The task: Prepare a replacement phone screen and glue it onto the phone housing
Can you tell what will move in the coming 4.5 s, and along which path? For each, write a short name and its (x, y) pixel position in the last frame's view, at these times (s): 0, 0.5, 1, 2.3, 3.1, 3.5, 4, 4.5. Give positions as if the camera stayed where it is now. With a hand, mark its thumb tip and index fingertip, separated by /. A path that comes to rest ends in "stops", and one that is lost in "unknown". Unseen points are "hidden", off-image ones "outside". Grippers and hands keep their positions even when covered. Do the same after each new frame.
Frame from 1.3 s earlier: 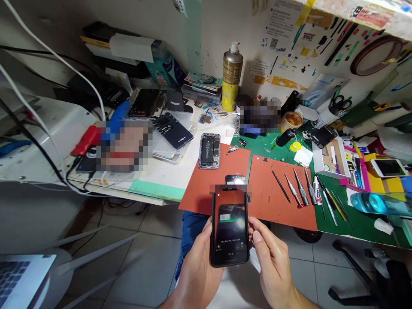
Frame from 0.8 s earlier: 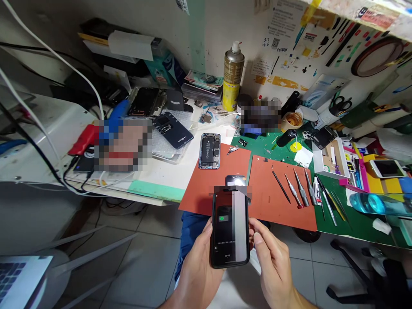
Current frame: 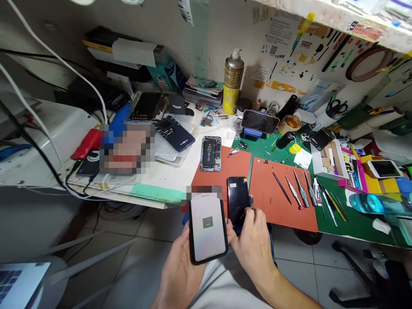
smartphone in black case: (207, 225) (208, 227) (218, 225) (242, 219) (245, 220) (247, 220) (245, 230) (251, 214)
replacement phone screen: (238, 200) (260, 198) (248, 194) (247, 178) stops
left hand: (193, 226)/(205, 210) (198, 229)/(208, 212) (207, 225)/(220, 212) (231, 212)/(241, 206) (232, 213)/(244, 207) (235, 213)/(247, 210) (233, 223)/(245, 219) (241, 206)/(253, 204)
right hand: (233, 219)/(242, 213) (272, 210)/(261, 208) (259, 204)/(253, 205) (253, 226)/(248, 215) (261, 231)/(250, 215) (255, 238)/(251, 213) (258, 246)/(247, 226) (265, 224)/(254, 207)

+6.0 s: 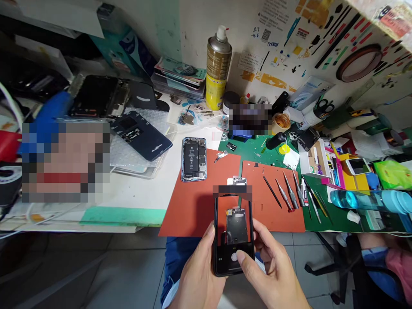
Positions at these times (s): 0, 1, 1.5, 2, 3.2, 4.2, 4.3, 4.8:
smartphone in black case: (234, 232) (232, 232) (232, 232) (230, 224) (237, 235) stops
left hand: (214, 225)/(230, 215) (213, 223)/(230, 215) (212, 222)/(229, 214) (212, 221)/(229, 211) (223, 231)/(235, 219) (227, 229)/(239, 218) stops
right hand: (238, 250)/(241, 220) (234, 254)/(237, 222) (234, 255)/(239, 221) (240, 254)/(242, 217) (256, 265)/(245, 226) (255, 261)/(247, 225) stops

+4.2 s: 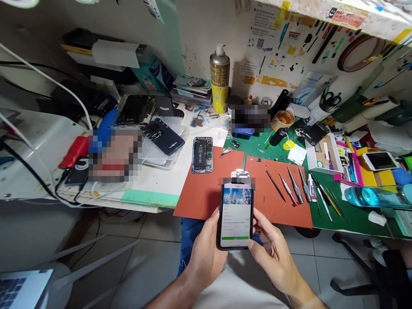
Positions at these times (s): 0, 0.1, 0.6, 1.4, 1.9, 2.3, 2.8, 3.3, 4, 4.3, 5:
right hand: (248, 238)/(244, 208) (248, 238)/(243, 208) (247, 239)/(245, 208) (247, 236)/(243, 207) (244, 232)/(243, 208) (246, 227)/(242, 208) (245, 231)/(242, 209) (246, 230)/(241, 210) (251, 220)/(246, 224) (252, 222)/(247, 224) (252, 223)/(245, 224)

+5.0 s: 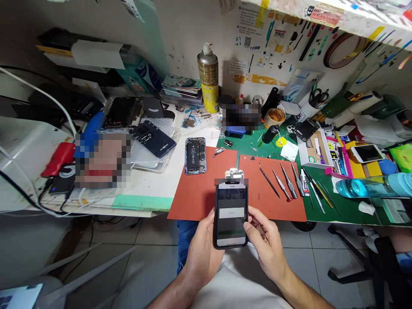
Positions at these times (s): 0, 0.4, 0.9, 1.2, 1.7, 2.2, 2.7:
right hand: (246, 221)/(239, 222) (245, 222)/(238, 223) (244, 223)/(236, 219) (244, 223)/(236, 211) (239, 221)/(235, 211) (237, 218)/(234, 214) (239, 219)/(235, 219)

